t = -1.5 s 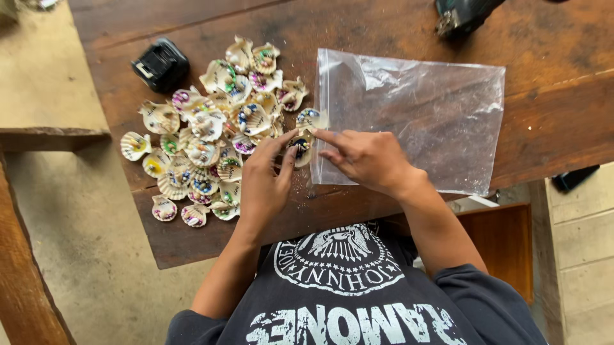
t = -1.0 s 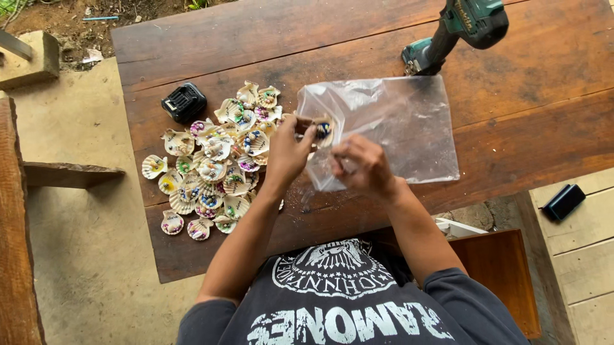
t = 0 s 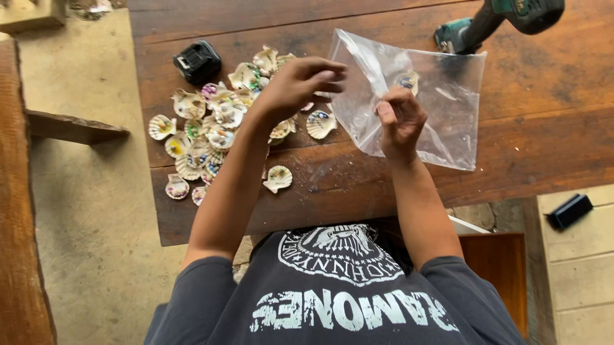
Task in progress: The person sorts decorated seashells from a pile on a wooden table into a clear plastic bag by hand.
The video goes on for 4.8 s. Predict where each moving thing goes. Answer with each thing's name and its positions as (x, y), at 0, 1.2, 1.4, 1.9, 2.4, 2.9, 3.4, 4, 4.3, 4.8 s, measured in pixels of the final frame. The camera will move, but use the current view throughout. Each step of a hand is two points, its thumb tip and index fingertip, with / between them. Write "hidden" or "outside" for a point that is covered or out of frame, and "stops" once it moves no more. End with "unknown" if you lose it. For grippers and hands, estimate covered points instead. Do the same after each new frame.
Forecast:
clear plastic zip bag: (413, 103) (409, 105) (408, 102) (396, 109) (397, 118) (379, 120) (383, 117) (370, 101) (382, 100) (383, 99)
ribbed shell with blue and pale beads: (321, 124) (339, 99) (335, 91) (361, 95) (379, 101) (386, 93) (390, 90) (382, 89) stops
left hand: (333, 75)/(347, 72) (333, 95)/(329, 88) (327, 90)/(320, 86) (352, 104)/(350, 108) (364, 94)/(366, 100) (381, 117)/(384, 100) (378, 101)/(391, 87) (335, 69)/(352, 65) (284, 58)/(289, 54) (282, 91)/(279, 86)
right hand: (382, 104)/(380, 108) (366, 106)/(363, 100) (369, 106)/(365, 100) (340, 123)/(334, 122) (335, 136)/(325, 135) (417, 120)/(411, 110) (418, 132)/(433, 107) (409, 133)/(410, 114) (441, 125)/(439, 101) (303, 129)/(307, 112)

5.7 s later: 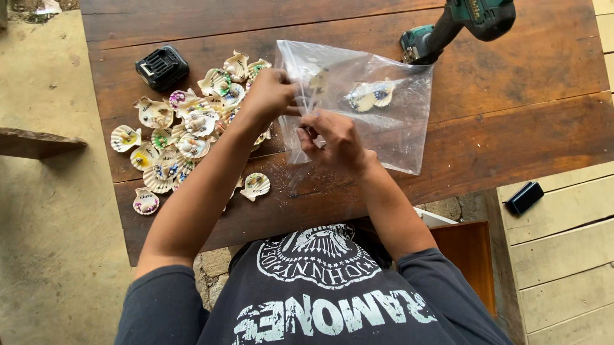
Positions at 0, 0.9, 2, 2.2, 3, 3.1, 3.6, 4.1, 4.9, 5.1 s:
yellowish beaded scallop shell: (318, 80) (337, 96) (337, 96) (337, 96) (337, 96) (337, 96) (337, 96) hidden hidden hidden
scallop shell with green beads: (215, 83) (214, 87) (314, 91) stops
cream scallop shell with pale beads: (236, 66) (236, 66) (236, 66) (236, 66) (295, 96) (306, 100) hidden hidden hidden hidden
shell with green and orange beads: (259, 70) (259, 70) (259, 70) (259, 70) (259, 70) (259, 70) (259, 70) (258, 68) (310, 127) (286, 95)
left hand: (307, 88)/(302, 89) (202, 81)/(197, 80) (310, 89)/(310, 90) (276, 74)/(284, 67) (287, 95)/(286, 89) (301, 101)/(297, 97) (319, 96)/(315, 102) (261, 67)/(257, 66) (301, 129)/(301, 100) (285, 104)/(279, 98)
right hand: (301, 132)/(298, 127) (334, 114)/(334, 115) (310, 132)/(308, 130) (324, 116)/(323, 114) (323, 125)/(320, 125) (320, 126)/(317, 127) (323, 123)/(319, 126) (338, 117)/(335, 121) (333, 110)/(332, 116) (335, 110)/(332, 118)

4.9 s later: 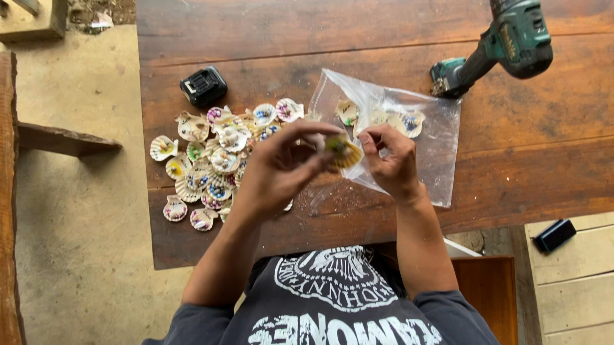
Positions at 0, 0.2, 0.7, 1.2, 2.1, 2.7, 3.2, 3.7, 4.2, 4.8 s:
clear plastic zip bag: (389, 134) (389, 136) (392, 140) (391, 142) stops
shell with green and orange beads: (342, 151) (318, 117) (354, 136) (354, 136) (354, 136) hidden hidden hidden hidden hidden
white shell with purple beads: (289, 110) (289, 110) (289, 110) (294, 109) (344, 124) stops
cream shell with magenta beads: (307, 126) (307, 126) (307, 126) (307, 126) (307, 126) (320, 116) (335, 141) stops
scallop shell with blue beads: (269, 139) (269, 139) (269, 139) hidden hidden hidden hidden (273, 133) (339, 159) hidden
left hand: (334, 153)/(336, 126) (317, 126)/(311, 119) (343, 129)/(345, 124) (294, 111)/(288, 97) (308, 113)/(305, 105) (317, 129)/(322, 119) (287, 131)/(281, 119) (280, 145)/(279, 125) (342, 144)/(329, 146) (311, 127)/(299, 132)
right hand: (362, 133)/(361, 138) (364, 133)/(360, 141) (360, 138)/(358, 143) (365, 140)/(363, 145) (382, 130)/(377, 135) (367, 144)/(365, 147) (356, 150)/(353, 151) (357, 150)/(353, 151) (352, 152)/(348, 153) (350, 154)/(346, 154)

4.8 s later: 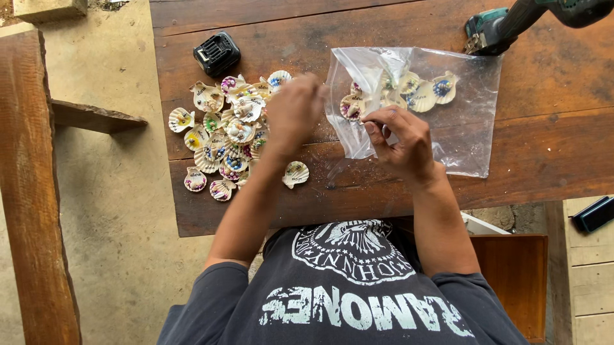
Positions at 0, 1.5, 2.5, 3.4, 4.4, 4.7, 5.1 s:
clear plastic zip bag: (416, 110) (412, 113) (387, 85) (373, 96) (383, 103) (370, 100) (370, 100)
white shell with light blue beads: (279, 81) (279, 81) (279, 81) (273, 68) (361, 47) (353, 52) (353, 52)
left hand: (327, 95)/(315, 101) (348, 139)/(325, 155) (323, 14)/(315, 3) (269, 69)/(270, 59) (351, 25)/(360, 27) outside (229, 130)/(232, 152)
right hand: (368, 121)/(364, 120) (407, 86)/(403, 69) (443, 62)/(445, 63) (386, 41)/(375, 24) (391, 32)/(386, 27) (394, 14)/outside (296, 82)/(291, 73)

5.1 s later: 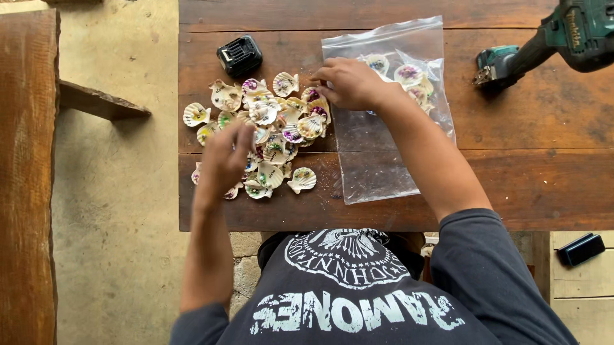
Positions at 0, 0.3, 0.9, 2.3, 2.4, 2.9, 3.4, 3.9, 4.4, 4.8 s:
clear plastic zip bag: (391, 110) (391, 110) (391, 110) (391, 110) (391, 110) (391, 110) (391, 110) (386, 118) (367, 109) (378, 107)
scallop shell with dark blue beads: (420, 146) (420, 146) (420, 146) (420, 146) (420, 146) (420, 146) (420, 146) (420, 146) (399, 139) (399, 142)
ribbed shell with blue and pale beads: (406, 129) (406, 129) (406, 129) (406, 129) (406, 129) (406, 129) (406, 129) (406, 129) (388, 126) (395, 125)
tan shell with purple beads: (314, 96) (323, 71) (391, 61) (389, 61) (389, 61) hidden hidden hidden hidden hidden
cream shell with lettering and beads: (285, 84) (285, 84) (285, 84) (373, 27) (369, 34) (379, 47) (390, 60) (390, 60) hidden hidden
left hand: (252, 129)/(250, 150) (279, 191)/(276, 195) (271, 200)/(271, 201) (269, 192)/(268, 195) (269, 192)/(268, 195) (270, 190)/(269, 192) (279, 135)/(280, 134) (354, 50)/(350, 51) (337, 32)/(338, 30) (348, 26)/(351, 38)
right hand: (316, 91)/(311, 81) (331, 64)/(328, 58) (398, 35)/(388, 44) (379, 17)/(373, 16) (375, 23)/(371, 26) (357, 63)/(355, 74) (359, 163)/(351, 137) (423, 63)/(434, 52) (410, 32)/(410, 36) (421, 72)/(422, 70)

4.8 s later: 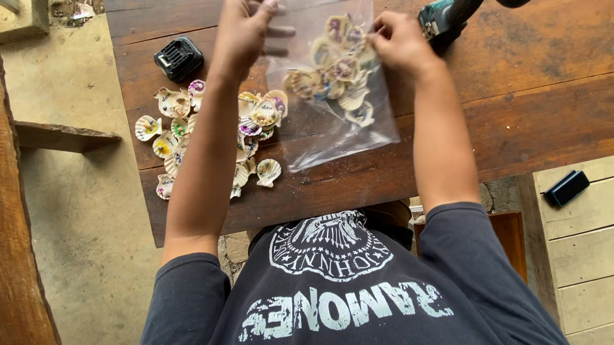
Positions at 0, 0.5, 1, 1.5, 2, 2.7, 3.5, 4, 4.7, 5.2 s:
clear plastic zip bag: (331, 81) (348, 77) (360, 71) (369, 81) (373, 77) (379, 89) (383, 99) (373, 96) stops
scallop shell with dark blue beads: (361, 113) (385, 97) (411, 78) (418, 67) stops
ribbed shell with blue and pale beads: (352, 97) (372, 84) (394, 70) (399, 64) (399, 64) hidden hidden hidden hidden hidden
white shell with light blue beads: (320, 46) (320, 46) (337, 65) (341, 78) hidden hidden hidden hidden hidden hidden
orange-rimmed shell with purple beads: (276, 103) (276, 103) (268, 78) (246, 75) (275, 71) (326, 122) stops
cream beaded scallop shell: hidden hidden hidden hidden hidden (240, 99) (318, 115) (320, 84) stops
yellow shell with pearl beads: hidden hidden hidden hidden hidden hidden hidden hidden (245, 89) (284, 95)
left hand: (275, 1)/(283, 13) (268, 79)/(261, 82) (263, 73)/(259, 70) (237, 74)/(234, 71) (266, 70)/(262, 70) (242, 87)/(239, 83) (312, 99)/(305, 99) (283, 79)/(292, 71) (247, 83)/(242, 75) (269, 90)/(256, 92)
right hand: (368, 38)/(368, 36) (351, 57)/(347, 39) (385, 153)/(360, 140) (306, 112)/(299, 100) (304, 102)/(306, 100) (325, 129)/(322, 124) (320, 144)/(318, 138) (320, 162)/(314, 129) (328, 159)/(319, 136) (328, 152)/(319, 134)

